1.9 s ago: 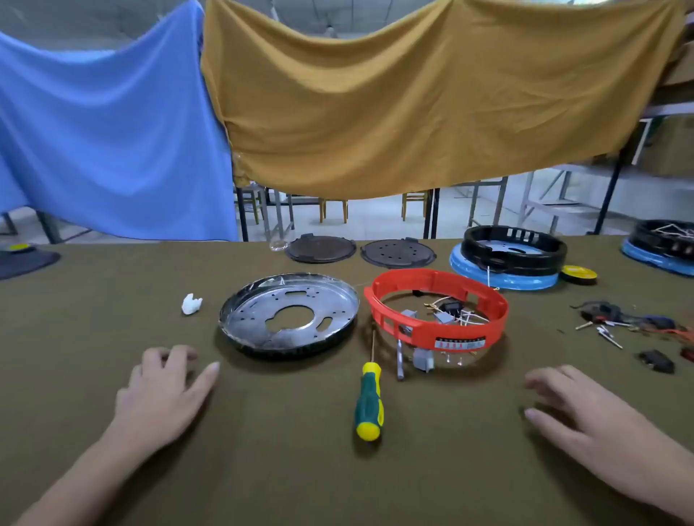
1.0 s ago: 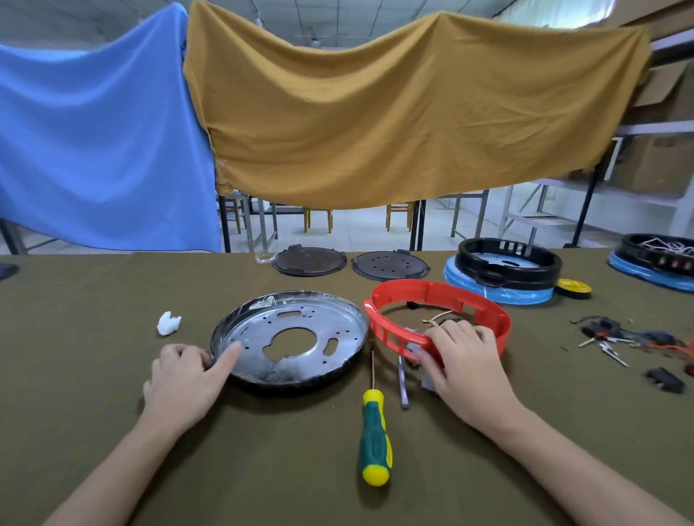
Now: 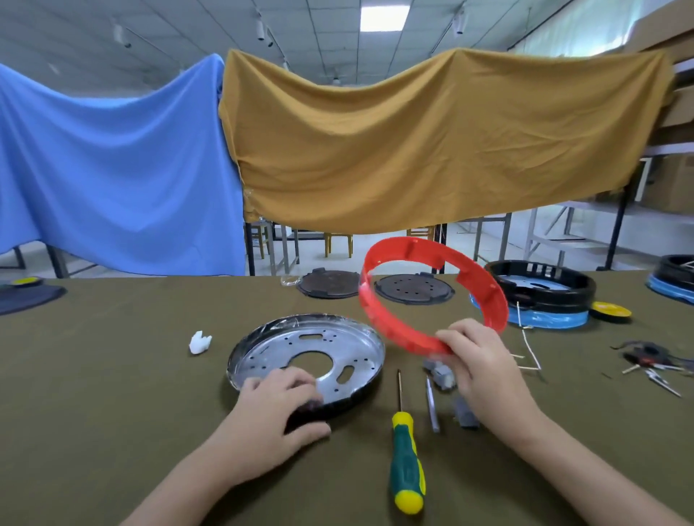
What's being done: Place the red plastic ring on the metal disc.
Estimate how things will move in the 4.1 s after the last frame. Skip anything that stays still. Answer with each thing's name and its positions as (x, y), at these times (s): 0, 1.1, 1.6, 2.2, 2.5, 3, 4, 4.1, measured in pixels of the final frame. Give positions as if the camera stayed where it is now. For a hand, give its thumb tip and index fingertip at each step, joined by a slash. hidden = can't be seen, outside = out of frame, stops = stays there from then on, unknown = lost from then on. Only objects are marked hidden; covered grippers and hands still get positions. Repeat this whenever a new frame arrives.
red plastic ring: (433, 296) (440, 309) (413, 289) (390, 307) (363, 317) (351, 287) (325, 343) (330, 344)
perforated metal disc with black rim: (307, 363) (292, 328) (307, 346) (324, 375) stops
left hand: (331, 425)/(326, 400) (211, 342)/(241, 329) (249, 349)/(272, 342) (261, 369)/(252, 370) (265, 330)/(288, 335) (269, 334)/(272, 315) (254, 334)/(262, 330) (260, 342)/(265, 338)
right hand: (444, 354)/(439, 345) (454, 358)/(450, 350) (463, 349)/(439, 354) (444, 354)/(424, 358) (436, 360)/(412, 361) (408, 306)/(389, 302) (397, 356)/(386, 315) (401, 348)/(385, 318)

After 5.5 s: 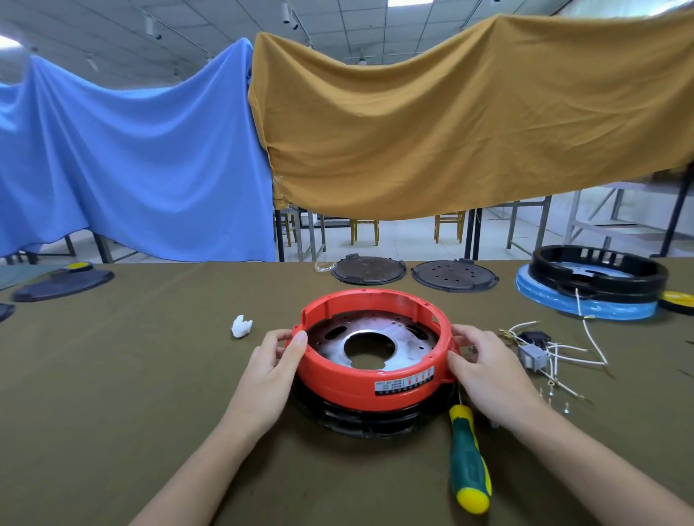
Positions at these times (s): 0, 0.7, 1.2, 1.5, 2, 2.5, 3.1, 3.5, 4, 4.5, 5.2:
red plastic ring: (373, 349) (374, 349) (371, 334) (365, 301) (352, 297) (374, 373) (372, 382) stops
perforated metal disc with black rim: (371, 367) (371, 367) (371, 348) (366, 303) (328, 274) (370, 327) (371, 337) (371, 284) (370, 314) (371, 338) (369, 337)
left hand: (301, 332)/(308, 335) (301, 330)/(304, 332) (303, 327)/(312, 324) (309, 345)/(307, 310) (305, 358)/(274, 293) (312, 394)/(347, 348) (320, 345)/(312, 314) (294, 327)/(297, 289) (286, 317)/(276, 299) (290, 340)/(289, 321) (286, 335)/(287, 317)
right hand: (445, 347)/(440, 322) (445, 348)/(438, 324) (451, 320)/(430, 337) (454, 316)/(434, 295) (438, 336)/(437, 297) (456, 307)/(441, 319) (444, 330)/(445, 313) (452, 314)/(461, 269) (457, 304)/(461, 281) (447, 330)/(449, 305) (442, 336)/(447, 312)

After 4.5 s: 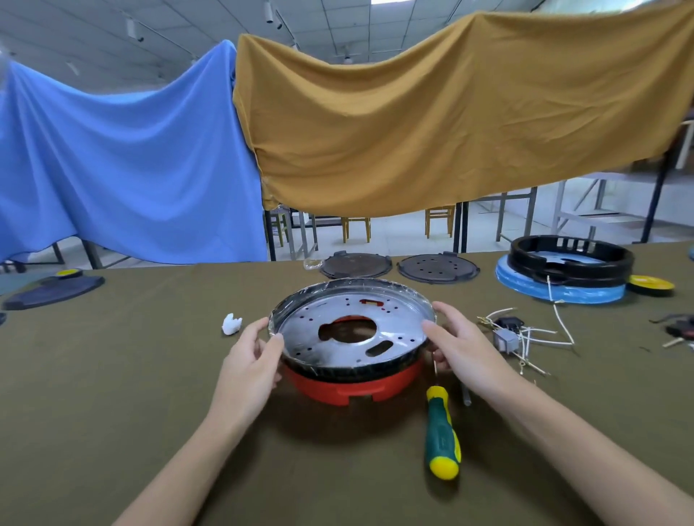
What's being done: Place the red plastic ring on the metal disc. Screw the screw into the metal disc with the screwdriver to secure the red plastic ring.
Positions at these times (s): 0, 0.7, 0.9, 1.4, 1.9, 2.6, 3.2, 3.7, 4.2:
perforated metal disc with black rim: (352, 329) (350, 328) (351, 329) (354, 331) (357, 333) (356, 334) (352, 331) (347, 281) (346, 279)
small silver screw: hidden hidden hidden hidden hidden (438, 345) (441, 329) (411, 328) (405, 333)
left hand: (276, 334)/(275, 316) (272, 329)/(273, 312) (282, 324)/(273, 307) (370, 383)/(366, 366) (368, 380)/(366, 354) (431, 361)/(431, 333) (403, 376)/(390, 371) (374, 360)/(373, 370) (375, 354)/(374, 369)
right hand: (424, 318)/(426, 294) (418, 323)/(424, 301) (447, 303)/(442, 306) (530, 363)/(522, 364) (502, 332)/(505, 339) (442, 337)/(435, 343) (449, 332)/(438, 327) (412, 323)/(409, 325) (407, 329)/(404, 333)

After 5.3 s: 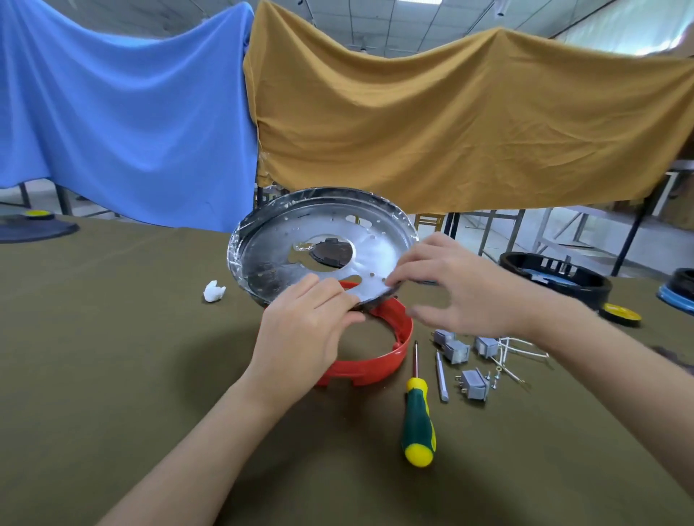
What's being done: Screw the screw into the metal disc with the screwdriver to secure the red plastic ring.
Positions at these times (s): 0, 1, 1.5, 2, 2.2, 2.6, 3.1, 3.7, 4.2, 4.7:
red plastic ring: (343, 336) (343, 336) (339, 329) (349, 316) (349, 312) (349, 312) (346, 312) (340, 349) stops
perforated metal disc with black rim: (324, 251) (378, 283) (390, 274) (390, 284) (387, 281) (389, 284) (382, 283) (375, 307) (341, 313) (351, 314)
left hand: (357, 303)/(349, 302) (357, 298)/(358, 289) (387, 362)/(383, 347) (382, 340)/(381, 334) (379, 343)/(382, 333) (379, 341)/(381, 330) (377, 339)/(380, 332) (361, 346)/(362, 319) (366, 370)/(360, 362) (363, 358)/(361, 358)
right hand: (406, 307)/(383, 287) (385, 325)/(398, 322) (419, 305)/(431, 313) (412, 312)/(419, 319) (414, 310)/(419, 320) (413, 311)/(418, 322) (411, 318)/(418, 329) (398, 346)/(397, 353) (404, 347)/(388, 342) (405, 348)/(393, 347)

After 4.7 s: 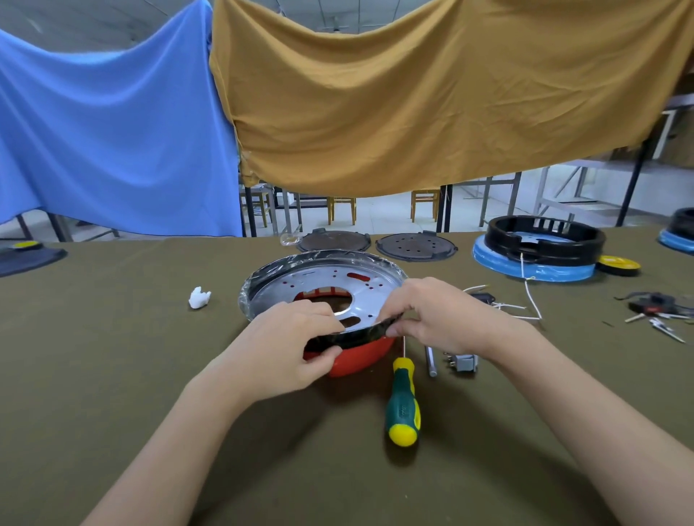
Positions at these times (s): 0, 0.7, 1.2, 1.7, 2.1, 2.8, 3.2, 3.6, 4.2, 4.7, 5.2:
green and yellow screwdriver: (403, 386) (403, 386) (403, 386) (403, 386) (403, 401) (414, 204) (382, 215) (376, 223) (376, 225) stops
left hand: (341, 345)/(341, 345) (353, 345)/(345, 341) (360, 345)/(344, 348) (357, 342)/(352, 340) (356, 344)/(352, 341) (357, 342)/(343, 343) (355, 341)/(353, 344) (354, 339)/(353, 340) (355, 338)/(351, 340) (359, 343)/(359, 338) (359, 345)/(360, 340)
right hand: (387, 329)/(375, 329) (386, 330)/(377, 331) (387, 331)/(376, 332) (400, 305)/(381, 293) (416, 399)/(382, 390) (409, 162)/(430, 170) (361, 177)/(374, 166) (354, 185)/(366, 173) (350, 190)/(365, 177) (362, 192)/(358, 177) (346, 182)/(374, 182)

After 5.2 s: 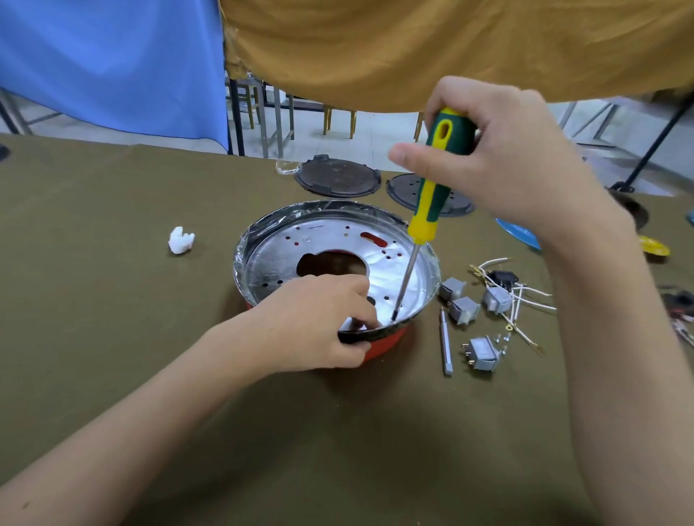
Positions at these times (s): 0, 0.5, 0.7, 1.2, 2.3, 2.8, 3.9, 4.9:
right hand: (395, 141)/(430, 142) (414, 142)/(402, 134) (398, 151)/(417, 142) (398, 134)/(434, 156) (395, 147)/(442, 151) (402, 142)/(442, 147) (419, 150)/(430, 154) (419, 154)/(409, 141)

